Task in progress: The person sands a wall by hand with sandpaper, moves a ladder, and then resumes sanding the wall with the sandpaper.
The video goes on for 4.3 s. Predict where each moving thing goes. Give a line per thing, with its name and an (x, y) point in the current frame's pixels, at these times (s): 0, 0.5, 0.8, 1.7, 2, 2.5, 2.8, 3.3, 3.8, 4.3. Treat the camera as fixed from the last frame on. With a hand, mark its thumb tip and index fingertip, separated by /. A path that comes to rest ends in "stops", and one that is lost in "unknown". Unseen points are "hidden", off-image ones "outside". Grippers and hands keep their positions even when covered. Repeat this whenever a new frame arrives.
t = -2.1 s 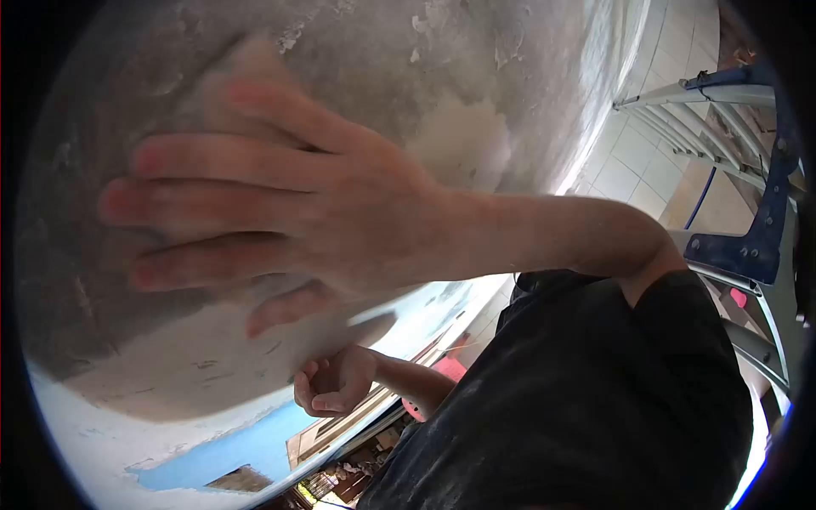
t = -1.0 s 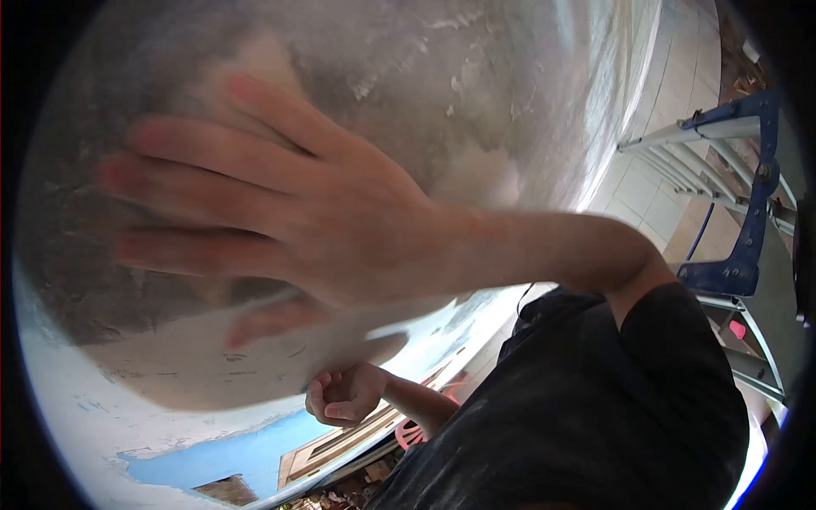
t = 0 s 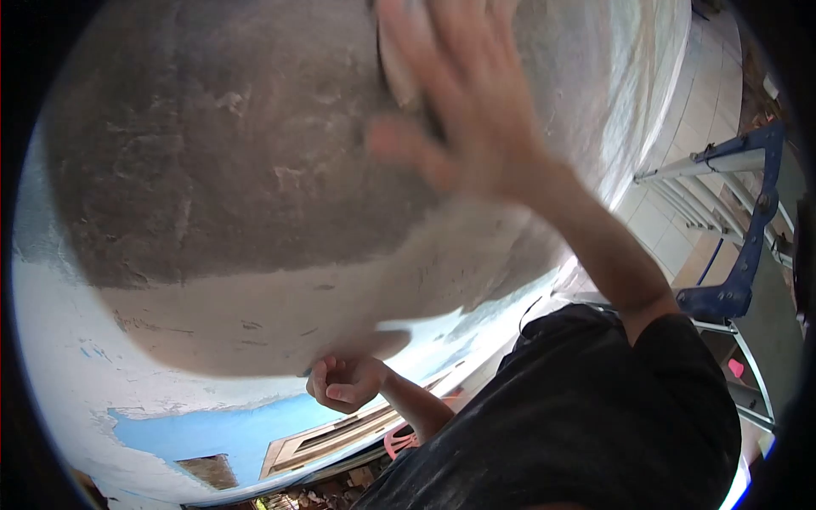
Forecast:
sheet of sandpaper: (414, 57) (410, 38) (407, 24) (240, 98) outside (513, 20) (552, 67) (584, 222) (588, 261) (708, 401)
left hand: (322, 395)/(317, 363) (322, 396)/(316, 364) (321, 395)/(317, 363) (323, 386)/(317, 359) (323, 390)/(317, 359) (322, 386)/(315, 357) (323, 386)/(319, 358) (323, 383)/(318, 355) (326, 372)/(328, 346) (674, 333)/(690, 262)

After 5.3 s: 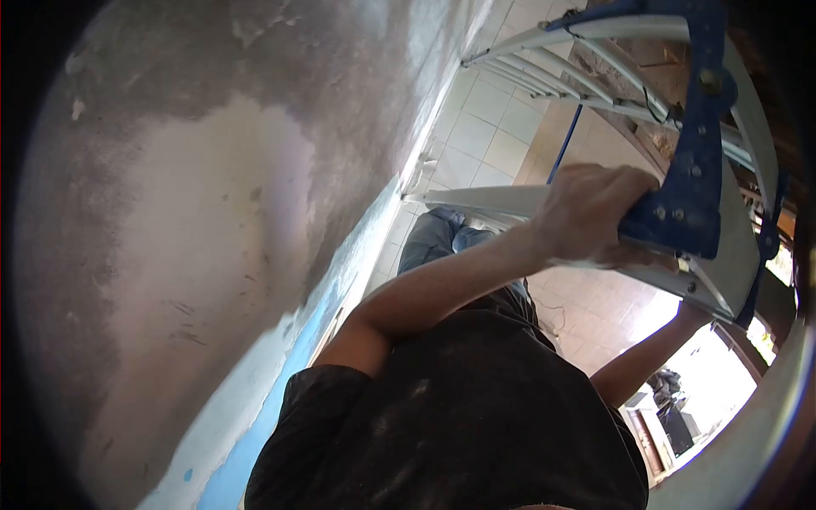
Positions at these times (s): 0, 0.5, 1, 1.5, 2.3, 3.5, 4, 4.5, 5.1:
sheet of sandpaper: hidden hidden hidden hidden hidden hidden hidden (683, 304) (360, 220)
aluminium folding ladder with blue hinges: (644, 159) (649, 235) (624, 237) (648, 230) (643, 229) (622, 193) (622, 188) (602, 191) (593, 172)
left hand: (657, 268)/(652, 189) (657, 256)/(650, 182) (677, 266)/(644, 170) (641, 224)/(608, 135) (664, 260)/(656, 168) (659, 269)/(648, 205) (656, 273)/(649, 199) (614, 257)/(626, 194) (329, 339)/(318, 342)
right hand: (704, 275)/(716, 267) (721, 294)/(717, 269) (727, 294)/(721, 268) (727, 298)/(724, 270) (728, 307)/(724, 276) (724, 296)/(721, 271) (724, 294)/(725, 269) (666, 292)/(675, 294) (353, 236)/(359, 196)

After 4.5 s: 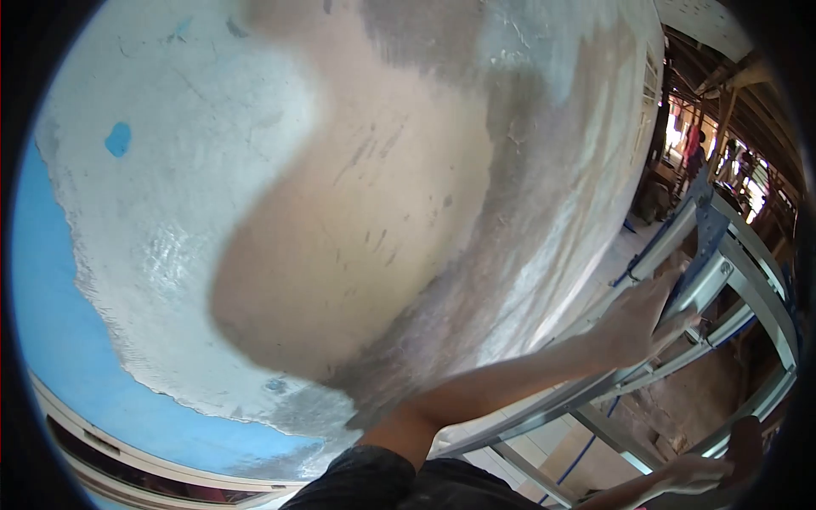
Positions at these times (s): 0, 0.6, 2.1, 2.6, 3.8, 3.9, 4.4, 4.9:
sheet of sandpaper: (743, 449) (517, 252) (440, 148) (444, 129) (431, 112) (429, 100) (418, 59) (438, 57)
aluminium folding ladder with blue hinges: (663, 344) (659, 327) stops
left hand: (689, 320)/(681, 271) (364, 387)/(348, 378) (249, 415)/(245, 409) stops
right hand: (725, 449)/(732, 453) (500, 267)/(530, 228) (389, 174)/(404, 113) (392, 151)/(408, 93) (384, 151)/(389, 89) (381, 144)/(381, 81) (375, 93)/(381, 32) (376, 97)/(390, 32)

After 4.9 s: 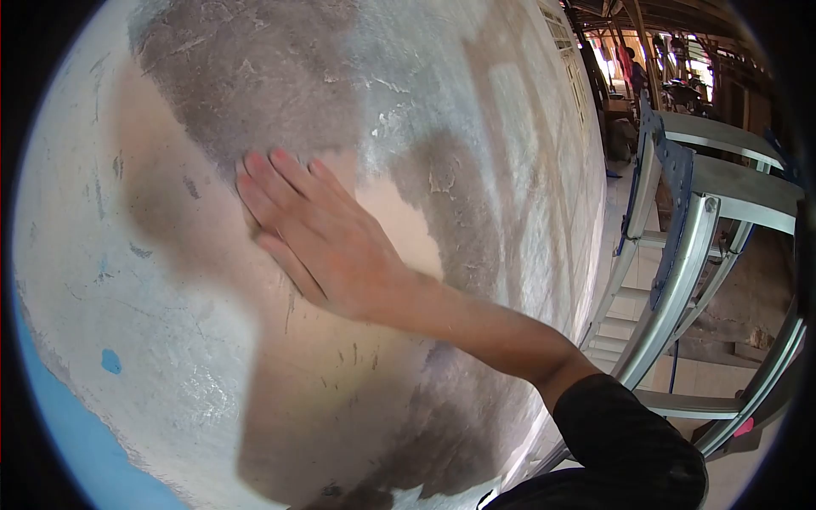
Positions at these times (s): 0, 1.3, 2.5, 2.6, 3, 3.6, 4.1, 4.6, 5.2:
sheet of sandpaper: (303, 181) (324, 214) (356, 241) (337, 195) (334, 208) (346, 234) (372, 262) (386, 223) (379, 199)
right hand: (273, 249)/(250, 187) (311, 263)/(292, 205) (323, 283)/(309, 228) (311, 241)/(295, 179) (320, 257)/(293, 207) (321, 288)/(300, 235) (345, 307)/(335, 250) (364, 256)/(368, 196) (340, 230)/(349, 166)

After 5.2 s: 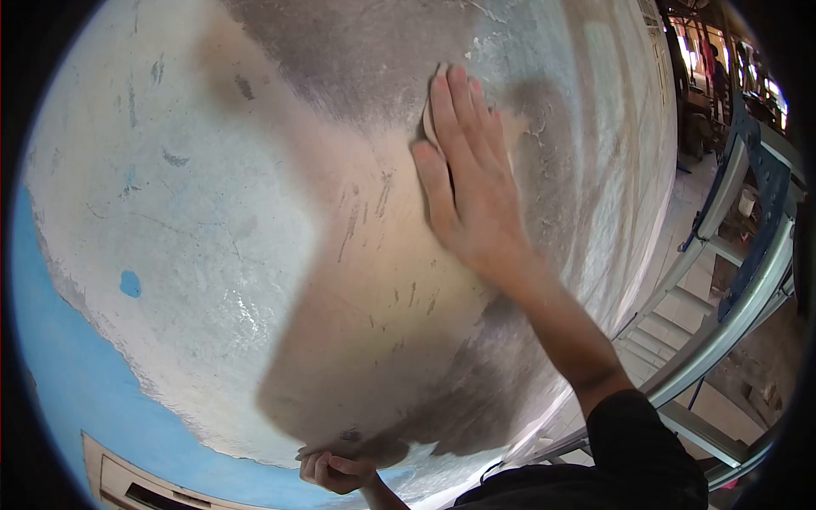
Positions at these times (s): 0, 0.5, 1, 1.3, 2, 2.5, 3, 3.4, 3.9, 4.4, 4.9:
sheet of sandpaper: (469, 125) (463, 151) (456, 179) (430, 105) (420, 192) (462, 225) (482, 238) (404, 137) (365, 103) (392, 176) (378, 209)

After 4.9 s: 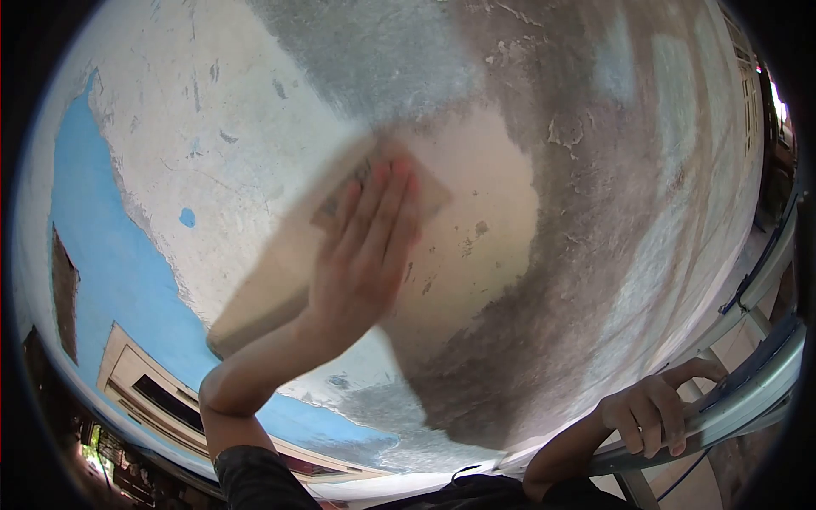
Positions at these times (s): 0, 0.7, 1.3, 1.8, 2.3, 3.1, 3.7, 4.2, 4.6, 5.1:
sheet of sandpaper: (383, 194) (411, 136) (371, 203) (384, 202) (402, 162) (399, 197) (344, 118) (329, 102) (342, 106) (335, 127)
left hand: (408, 215)/(411, 165) (431, 183)/(448, 135) (387, 237)/(406, 191) (397, 238)/(418, 190) (419, 213)/(428, 163) (419, 232)/(429, 191) (371, 167)/(367, 111) (366, 134)/(355, 77) (379, 137)/(364, 82) (368, 153)/(363, 95)
right hand: (715, 415)/(726, 359) (704, 429)/(727, 357) (702, 426)/(717, 332) (698, 434)/(718, 340) (697, 436)/(716, 341) (702, 422)/(715, 330) (701, 422)/(710, 332) (703, 418)/(710, 331) (704, 412)/(708, 326) (706, 410)/(708, 324)

